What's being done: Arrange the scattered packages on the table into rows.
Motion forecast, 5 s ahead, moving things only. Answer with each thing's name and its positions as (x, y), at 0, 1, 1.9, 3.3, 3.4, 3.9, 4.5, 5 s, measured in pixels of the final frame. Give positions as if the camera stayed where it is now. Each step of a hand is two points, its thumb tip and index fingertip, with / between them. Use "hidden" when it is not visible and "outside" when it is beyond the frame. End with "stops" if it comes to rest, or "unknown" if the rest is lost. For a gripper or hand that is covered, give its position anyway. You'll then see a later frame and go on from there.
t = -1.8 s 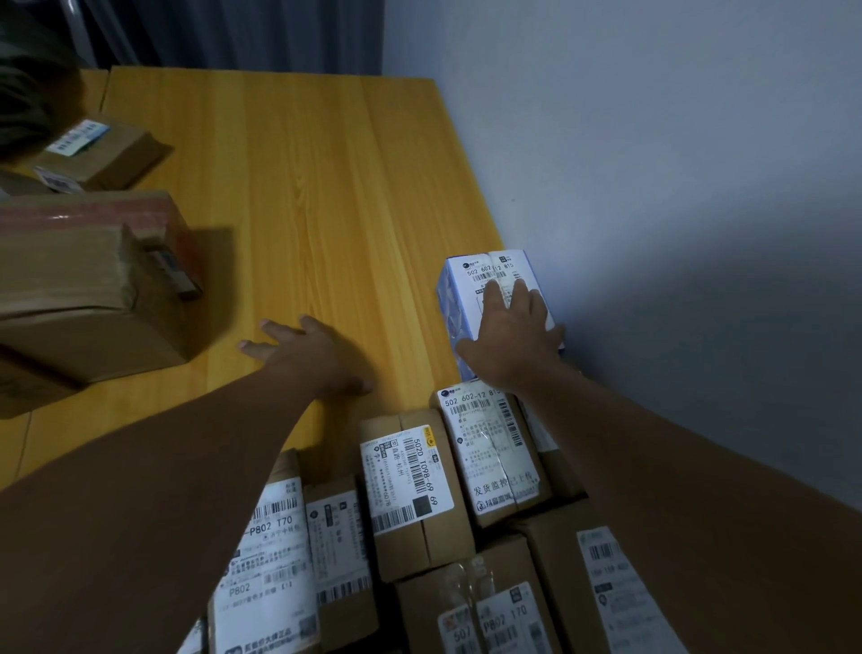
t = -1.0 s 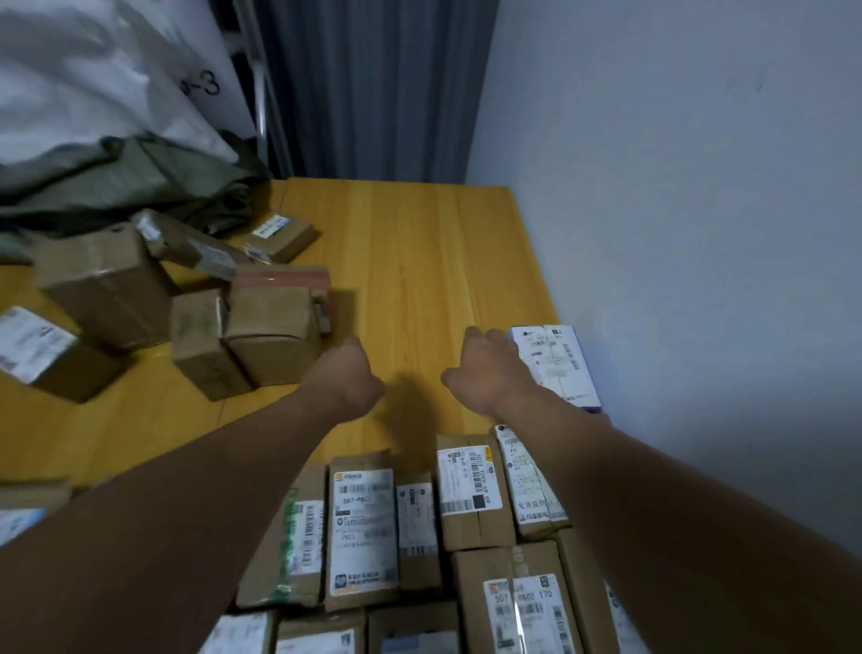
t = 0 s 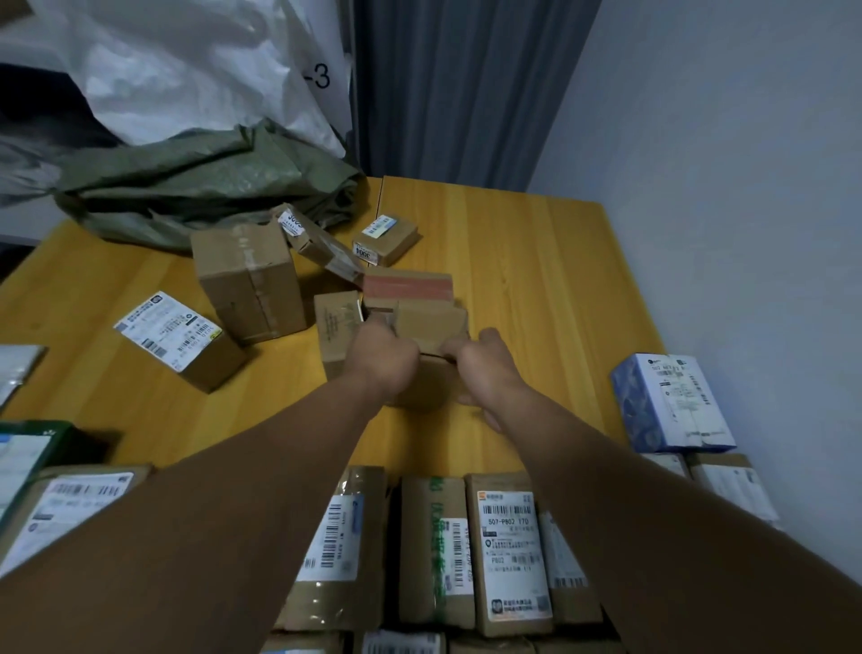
brown box with yellow-cornered white label: (427, 351) (601, 461) (564, 534) (615, 385) (613, 393) (621, 392) (613, 391) (613, 391)
left hand: (412, 340)/(407, 329) (617, 567)/(584, 518) outside (628, 400)/(603, 406) (628, 414)/(600, 414) (622, 417)/(584, 414) (430, 330)/(423, 320) (369, 339)/(328, 298)
right hand: (439, 346)/(460, 340) (744, 511)/(762, 526) outside/(646, 569) (655, 414)/(656, 411) (658, 423)/(656, 415) (655, 418)/(652, 406) (497, 357)/(502, 341) (416, 317)/(423, 262)

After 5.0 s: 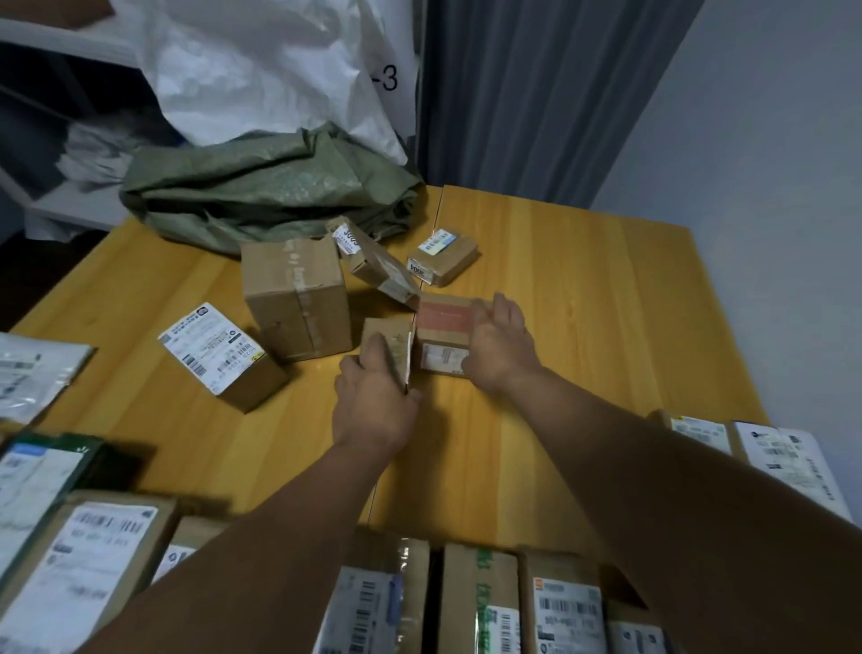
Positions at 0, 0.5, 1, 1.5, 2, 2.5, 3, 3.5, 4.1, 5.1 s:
brown box with red tape: (448, 334) (471, 372) (510, 422) (574, 506) (574, 436) (597, 472) (612, 481) (626, 488) (621, 482) (621, 482)
brown box marked 2490: (387, 351) (382, 394) (335, 409) (355, 412) (355, 412) (355, 412) (355, 412) (355, 412) (355, 412) (360, 419)
left hand: (417, 383)/(376, 332) (368, 390)/(348, 362) (439, 384)/(407, 372) (568, 482)/(550, 441) (580, 423)/(548, 444) (590, 502)/(574, 456) (604, 510)/(592, 470) (601, 504)/(556, 475) (419, 463)/(401, 439) (318, 431)/(297, 417)
right hand: (469, 358)/(481, 296) (473, 405)/(507, 349) (518, 409)/(531, 413) (592, 469)/(549, 432) (630, 434)/(629, 407) (695, 471)/(668, 441) (712, 498)/(667, 451) (703, 509)/(665, 467) (527, 476)/(524, 434) (388, 435)/(400, 428)

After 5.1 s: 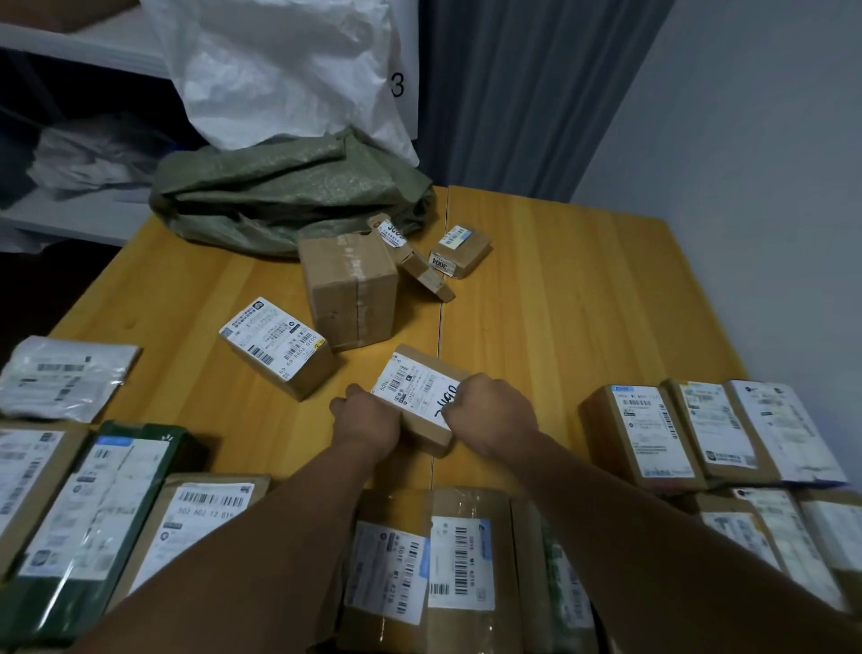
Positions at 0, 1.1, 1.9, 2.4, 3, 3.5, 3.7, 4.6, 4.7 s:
brown box marked 2490: (419, 395) (532, 415) (557, 436) (568, 442) (571, 430) stops
left hand: (385, 406)/(360, 396) (536, 440)/(514, 433) (556, 464)/(527, 440) (534, 432)/(497, 409) (329, 441)/(309, 417) (104, 456)/(98, 426) (107, 462)/(90, 468) (188, 418)/(181, 412) (188, 422)/(181, 413)
right hand: (455, 403)/(461, 398) (590, 454)/(568, 453) (610, 473)/(591, 468) (601, 461)/(580, 447) (457, 442)/(438, 409) (273, 436)/(271, 384) (259, 419)/(267, 379) (286, 392)/(301, 340) (286, 403)/(311, 347)

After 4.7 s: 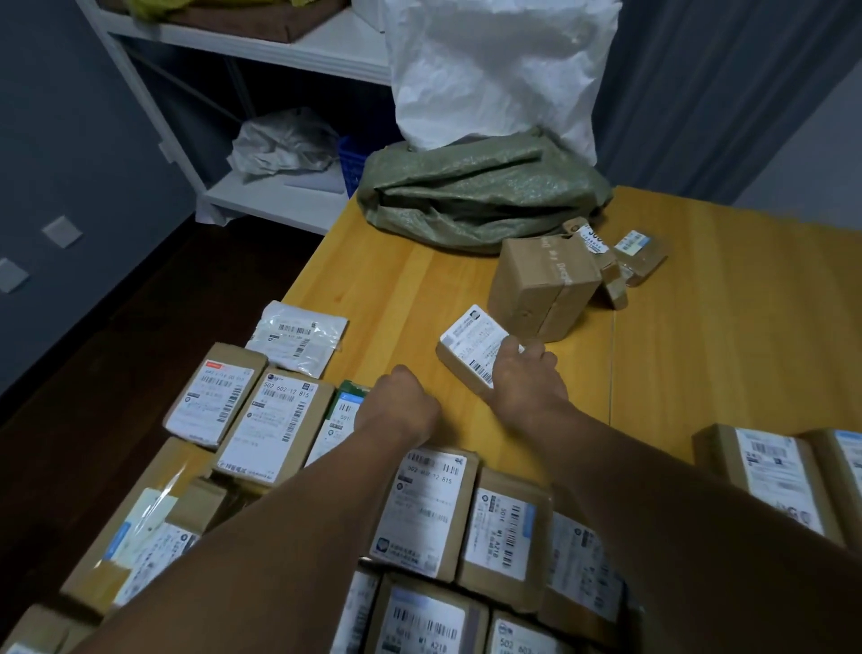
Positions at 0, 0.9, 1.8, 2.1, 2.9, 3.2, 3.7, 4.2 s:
brown box with full-face white label: (481, 351) (700, 430) (672, 434) (694, 444) (706, 472) stops
large taped brown box: (544, 286) (544, 286) (544, 286) (544, 286) (544, 286) (560, 287) (553, 291) (549, 307)
flat brown box: (598, 260) (598, 260) (598, 260) (598, 260) (598, 260) (592, 249) (581, 248) (608, 273)
left hand: (422, 395)/(410, 385) (627, 434)/(604, 412) (669, 442)/(632, 409) (700, 462)/(682, 426) (614, 352)/(588, 335) (571, 289)/(550, 232) (550, 281)/(554, 243) (554, 332)/(553, 274)
right hand: (488, 391)/(512, 342) (680, 450)/(747, 437) (732, 443)/(725, 448) (754, 456)/(745, 462) (694, 377)/(682, 368) (629, 300)/(627, 259) (620, 275)/(614, 240) (641, 291)/(649, 265)

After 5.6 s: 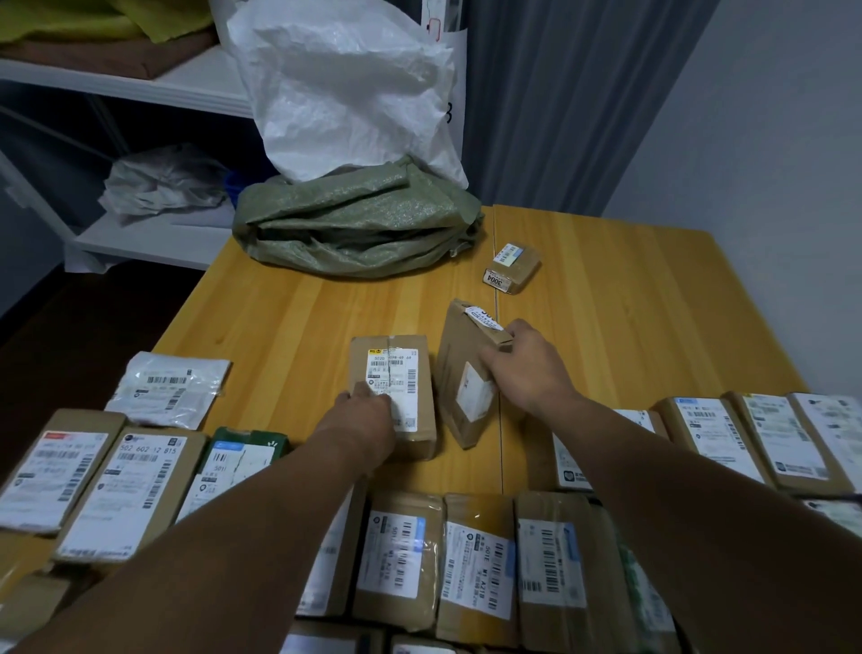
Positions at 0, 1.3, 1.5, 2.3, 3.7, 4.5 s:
large taped brown box: (392, 392) (377, 397) (377, 397) (377, 397) (417, 416) (417, 421)
flat brown box: (469, 373) (482, 392) (489, 402) (496, 431) (491, 423) (491, 423)
left hand: (384, 424)/(384, 401) (457, 405)/(463, 391) (462, 409)/(459, 401) (473, 428)/(462, 416) (415, 451)/(377, 413) (413, 318)/(407, 315)
right hand: (483, 345)/(495, 343) (531, 365)/(542, 366) (554, 391)/(552, 396) (569, 434)/(552, 414) (467, 441)/(453, 440) (482, 327)/(477, 326)

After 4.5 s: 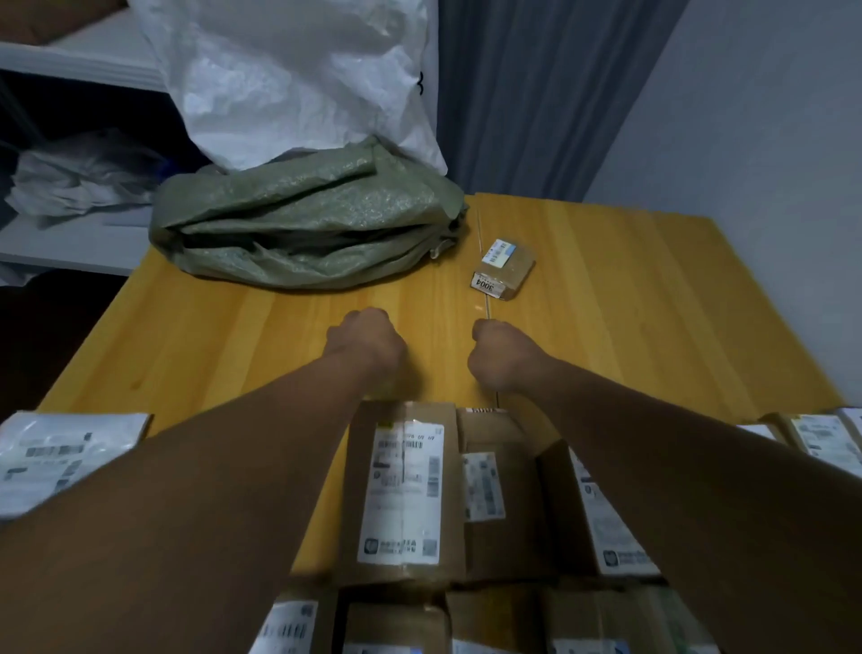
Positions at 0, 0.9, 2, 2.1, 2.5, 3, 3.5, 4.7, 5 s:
small brown box: (502, 268) (503, 269) (463, 334) (463, 339) (477, 306) (385, 322) outside (294, 487) (297, 494)
left hand: (395, 339)/(387, 335) (430, 379)/(415, 333) (409, 362)/(402, 344) (401, 346)/(398, 333) (387, 336)/(388, 303) (279, 317)/(275, 371) outside (271, 491)/(252, 481) (268, 488)/(259, 493)
right hand: (483, 348)/(476, 346) (476, 307)/(490, 275) (455, 352)/(474, 315) (454, 357)/(476, 320) (464, 337)/(502, 294) (326, 389)/(428, 289) outside (364, 539)/(358, 508) (371, 548)/(360, 493)

